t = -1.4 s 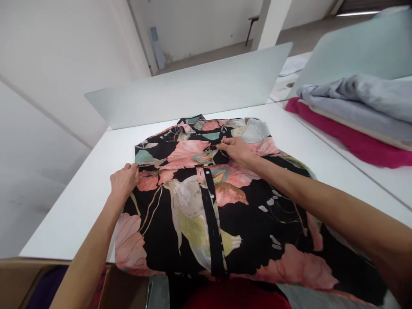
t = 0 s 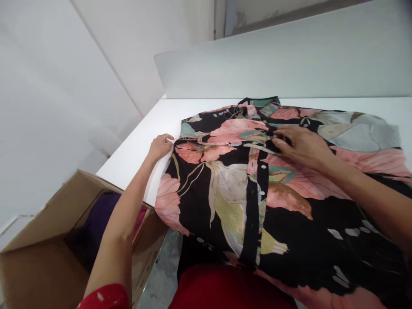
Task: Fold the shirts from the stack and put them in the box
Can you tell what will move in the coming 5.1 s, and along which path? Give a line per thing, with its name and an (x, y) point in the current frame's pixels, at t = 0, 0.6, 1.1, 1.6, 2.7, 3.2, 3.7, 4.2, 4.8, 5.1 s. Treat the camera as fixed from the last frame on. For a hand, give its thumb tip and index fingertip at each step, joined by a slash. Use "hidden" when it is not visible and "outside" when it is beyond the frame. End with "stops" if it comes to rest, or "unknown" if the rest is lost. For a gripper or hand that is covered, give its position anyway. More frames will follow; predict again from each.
left hand: (168, 143)/(173, 140) (170, 145)/(168, 150) (162, 166)/(161, 172) (171, 144)/(169, 144) (183, 119)/(183, 120) (175, 140)/(174, 140) (178, 141)/(177, 145) (174, 152)/(176, 152) (171, 151)/(173, 151) (171, 150)/(172, 152)
right hand: (271, 139)/(268, 135) (258, 148)/(255, 136) (258, 147)/(257, 136) (258, 146)/(257, 136) (259, 147)/(257, 133) (259, 147)/(257, 135) (246, 148)/(246, 131) (186, 164)/(184, 152) (182, 163)/(184, 148) (181, 154)/(190, 141)

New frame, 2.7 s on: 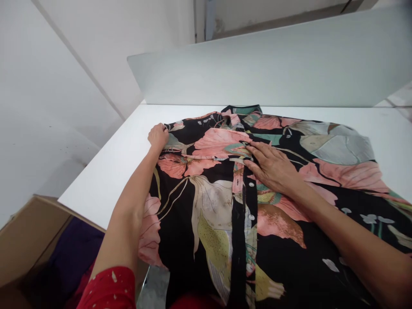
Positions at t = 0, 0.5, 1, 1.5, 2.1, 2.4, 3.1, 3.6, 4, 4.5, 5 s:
black floral shirt: (245, 189) (245, 193) (245, 195) (240, 197) (242, 197) (244, 193) (246, 200) (249, 192) (254, 205) (250, 202) (248, 195)
left hand: (165, 130)/(166, 129) (155, 155)/(155, 155) (160, 156)/(159, 159) (155, 168)/(158, 167) (152, 167)/(155, 167) (151, 167)/(154, 167) (153, 163)/(153, 166) (150, 207)/(142, 183) (157, 230)/(156, 209) (250, 201)/(236, 186) (243, 195)/(235, 182)
right hand: (245, 162)/(243, 146) (245, 162)/(243, 147) (233, 165)/(231, 146) (169, 184)/(167, 168) (164, 181)/(166, 164) (163, 171)/(173, 154) (279, 188)/(273, 173) unknown

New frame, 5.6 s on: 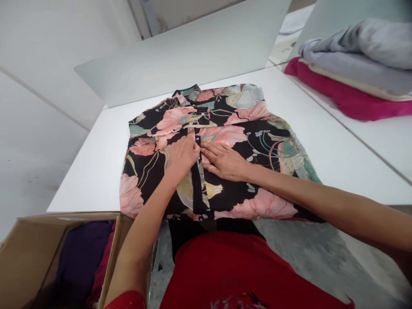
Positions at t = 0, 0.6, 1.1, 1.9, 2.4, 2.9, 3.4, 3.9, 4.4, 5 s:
black floral shirt: (198, 148) (199, 149) (198, 150) (199, 151) (199, 149) (199, 151) (199, 154) (201, 152) (199, 158) (199, 157)
left hand: (191, 143)/(192, 143) (195, 152)/(195, 152) (197, 153)/(196, 150) (197, 153)/(196, 149) (197, 154)/(199, 154) (191, 158)/(191, 149) (198, 216)/(194, 212) (191, 224)/(189, 222) (198, 223)/(197, 230) (203, 228)/(200, 245)
right hand: (202, 165)/(198, 151) (208, 144)/(204, 144) (191, 132)/(196, 136) (198, 130)/(198, 132) (205, 131)/(201, 129) (246, 150)/(239, 146) (247, 206)/(236, 205) (236, 237)/(233, 234) (218, 228)/(220, 229) (208, 231)/(219, 241)

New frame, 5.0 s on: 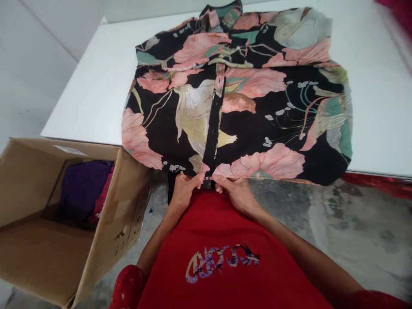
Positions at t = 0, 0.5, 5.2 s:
black floral shirt: (222, 93) (222, 93) (230, 100)
left hand: (205, 173)/(199, 187) (209, 169)/(202, 183) (147, 150)/(139, 133)
right hand: (212, 174)/(218, 186) (211, 174)/(213, 183) (316, 170)/(369, 150)

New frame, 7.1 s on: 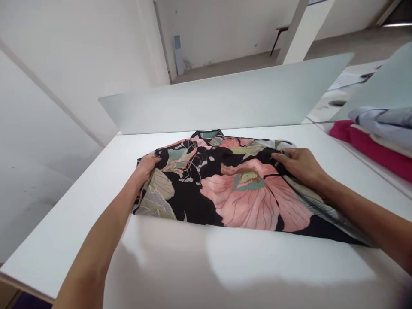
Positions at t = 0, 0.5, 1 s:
left hand: (164, 156)/(160, 155) (172, 161)/(161, 162) (174, 151)/(168, 150)
right hand: (270, 154)/(274, 160) (261, 158)/(271, 163) (262, 149)/(263, 151)

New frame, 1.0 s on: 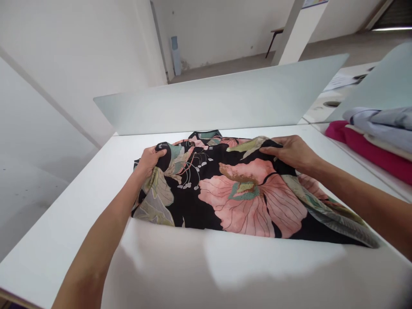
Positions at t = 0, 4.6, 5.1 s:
black floral shirt: (219, 185) (228, 174) (225, 178)
right hand: (260, 151)/(261, 153) (345, 197)/(349, 203) unknown

